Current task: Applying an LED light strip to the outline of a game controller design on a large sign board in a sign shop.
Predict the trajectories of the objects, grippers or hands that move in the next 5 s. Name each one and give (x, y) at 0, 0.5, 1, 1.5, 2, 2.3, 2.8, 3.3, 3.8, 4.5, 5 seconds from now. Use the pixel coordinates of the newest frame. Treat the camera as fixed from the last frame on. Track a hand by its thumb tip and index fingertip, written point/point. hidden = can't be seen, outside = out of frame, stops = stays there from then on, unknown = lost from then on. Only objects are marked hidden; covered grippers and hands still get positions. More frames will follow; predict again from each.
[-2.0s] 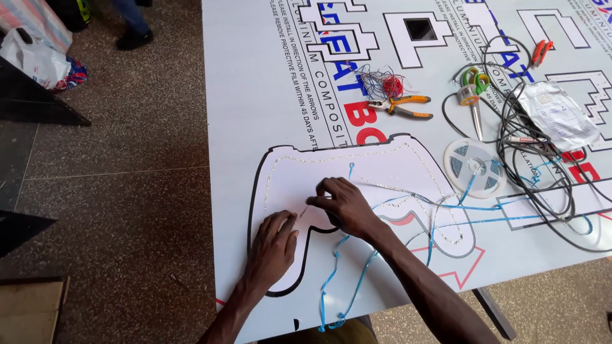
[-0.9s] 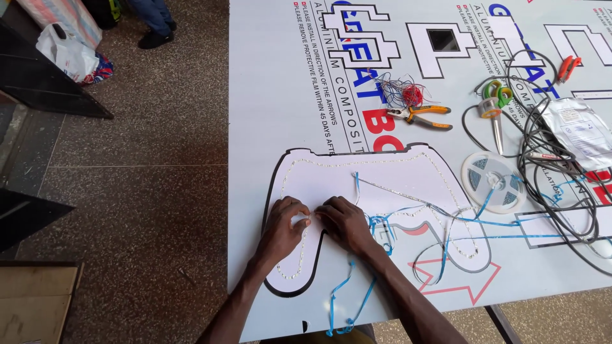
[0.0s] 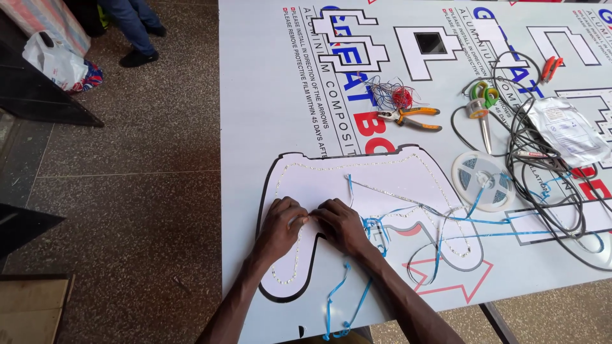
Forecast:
white LED light strip: (311, 216) (309, 221) (306, 219) (308, 221) (307, 222) (307, 221) (309, 220) (316, 220) (327, 220) (336, 224) (345, 222)
left hand: (304, 218)/(306, 221) (301, 222)/(306, 222) (300, 221)/(304, 221) (301, 223)/(305, 223) (299, 223)/(302, 226) (299, 223)/(305, 221) (296, 221)/(306, 222) (299, 225)/(305, 224) (314, 230)/(320, 220) (326, 243)/(327, 220) (340, 247)/(333, 222)
right hand: (318, 217)/(312, 216) (317, 225)/(313, 224) (320, 225)/(314, 224) (317, 228)/(313, 225) (317, 234)/(314, 228) (322, 233)/(308, 221) (322, 227)/(309, 220) (336, 223)/(337, 222) (334, 217)/(344, 220) (345, 223)/(353, 227) (355, 218)/(363, 221)

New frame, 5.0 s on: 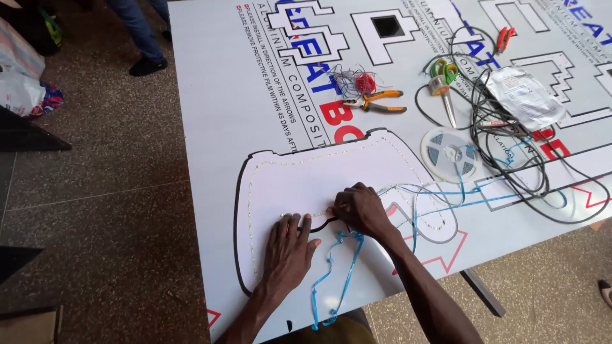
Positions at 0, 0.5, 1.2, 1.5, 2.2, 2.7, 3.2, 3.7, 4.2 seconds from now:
white LED light strip: (320, 214) (321, 212) (340, 202) (342, 202) (327, 209) (329, 206) (338, 197) stops
blue backing tape: (344, 248) (344, 248) (354, 220) (356, 227) (363, 236) (363, 236) (363, 236) (363, 236) (366, 223)
left hand: (318, 239)/(309, 216) (326, 238)/(313, 214) (329, 228)/(319, 213) (324, 217)/(318, 218) (337, 219)/(334, 210) (342, 223)/(343, 208) (340, 222)/(343, 205) (358, 266)/(335, 232) (354, 263)/(358, 266)
right hand: (330, 209)/(339, 210) (327, 208)/(340, 207) (369, 196)/(379, 197) (425, 173)/(423, 175) (365, 211)/(352, 201) (354, 207)/(346, 199) (362, 205)/(352, 204) (381, 221)/(369, 208) (360, 267)/(363, 261)

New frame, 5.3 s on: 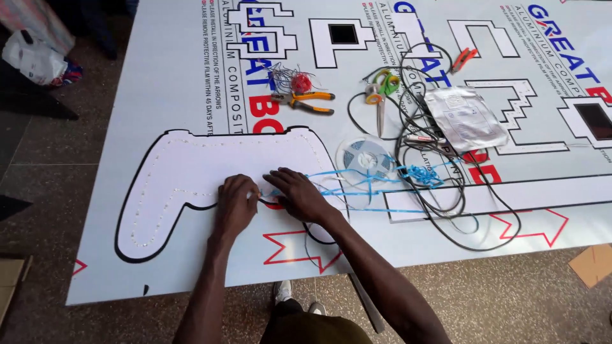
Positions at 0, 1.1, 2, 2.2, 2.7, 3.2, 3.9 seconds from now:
white LED light strip: (262, 194) (264, 184) (268, 195) (270, 189) (265, 189) (274, 180) (256, 183)
blue backing tape: (411, 175) (411, 175) (411, 175) (404, 174) (388, 169) (392, 173) (326, 158)
left hand: (254, 195)/(257, 196) (249, 174)/(253, 173) (246, 175)/(256, 174) (249, 176)/(258, 175) (246, 179)/(253, 173) (239, 175)/(247, 171) (240, 179)/(245, 168)
right hand: (280, 199)/(266, 179) (276, 175)/(259, 176) (273, 209)/(263, 210) (293, 189)/(286, 187) (264, 189)/(262, 196) (363, 182)/(359, 187) (249, 182)/(241, 181)

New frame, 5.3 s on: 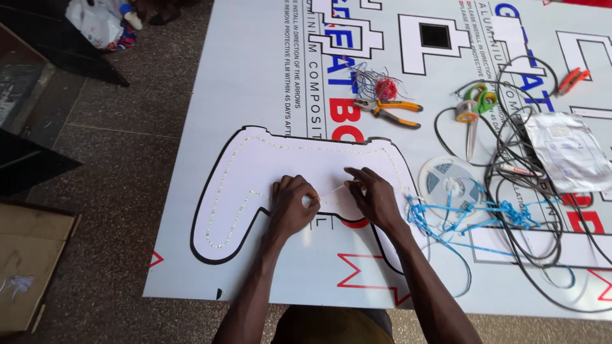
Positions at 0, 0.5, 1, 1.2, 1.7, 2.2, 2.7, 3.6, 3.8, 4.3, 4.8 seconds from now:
white LED light strip: (332, 192) (341, 191) (342, 193) (348, 198) (331, 192) (330, 199) (328, 201) (338, 199) (334, 194) (329, 189) (322, 187)
left hand: (315, 202)/(313, 202) (317, 198)/(314, 200) (315, 200)/(316, 200) (313, 201)/(316, 201) (316, 202)/(315, 202) (284, 182)/(287, 169) (308, 189)/(309, 183) (319, 204)/(323, 200) (314, 199)/(318, 197) (315, 195)/(317, 194) (315, 193)/(315, 194)
right hand: (350, 187)/(344, 170) (372, 189)/(367, 179) (385, 195)/(377, 186) (389, 193)/(381, 187) (341, 200)/(341, 188) (342, 198)/(339, 197) (344, 202)/(340, 198) (357, 200)/(355, 197) (363, 199)/(352, 193) (354, 201)/(340, 192) (328, 182)/(326, 181)

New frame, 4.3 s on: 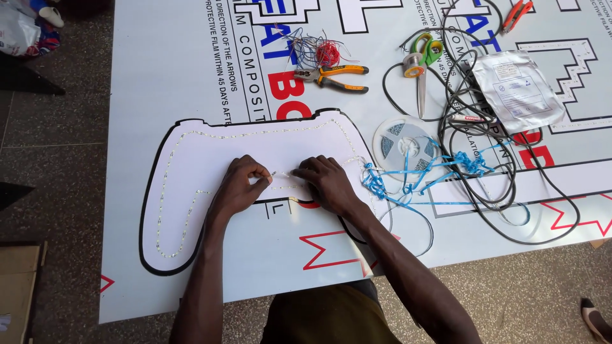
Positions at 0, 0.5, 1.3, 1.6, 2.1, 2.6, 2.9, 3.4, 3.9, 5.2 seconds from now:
white LED light strip: (281, 174) (274, 172) (277, 187) (275, 178) (273, 176) (279, 168) (277, 168) (284, 165) (286, 170) (284, 165)
left hand: (267, 183)/(269, 181) (268, 181)/(268, 182) (262, 190)/(265, 191) (266, 191)/(265, 191) (266, 189)/(263, 180) (271, 175)/(271, 171) (272, 177)/(273, 176) (276, 171)/(279, 173) (271, 171)/(278, 176) (273, 168)/(277, 169)
right hand: (310, 182)/(294, 174) (279, 166)/(278, 166) (288, 186)/(287, 186) (283, 172)/(284, 168) (282, 168)/(280, 164) (292, 167)/(281, 161) (290, 165)/(282, 162) (299, 165)/(292, 164) (305, 174)/(297, 172) (301, 168)/(291, 164)

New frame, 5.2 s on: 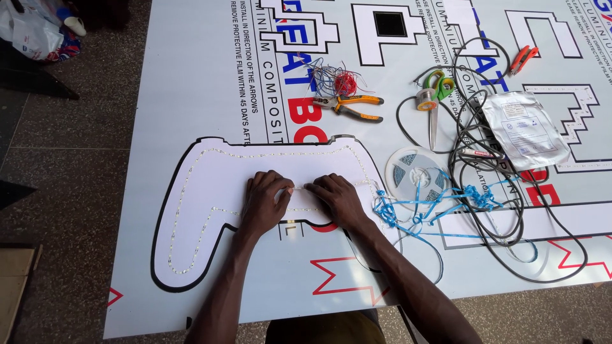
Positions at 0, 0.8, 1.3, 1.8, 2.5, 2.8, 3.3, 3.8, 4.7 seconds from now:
left hand: (289, 190)/(293, 191) (291, 192)/(292, 188) (290, 195)/(289, 194) (289, 189)/(289, 186) (288, 191)/(294, 190) (281, 184)/(287, 181) (263, 220)/(269, 213) (284, 229)/(278, 211) (268, 198)/(259, 184)
right hand: (316, 191)/(306, 187) (315, 188)/(307, 183) (315, 199)/(304, 185) (318, 181)/(310, 175) (324, 191)/(316, 189) (326, 190)/(316, 186) (328, 189)/(318, 182) (319, 197)/(315, 193) (318, 196)/(315, 192)

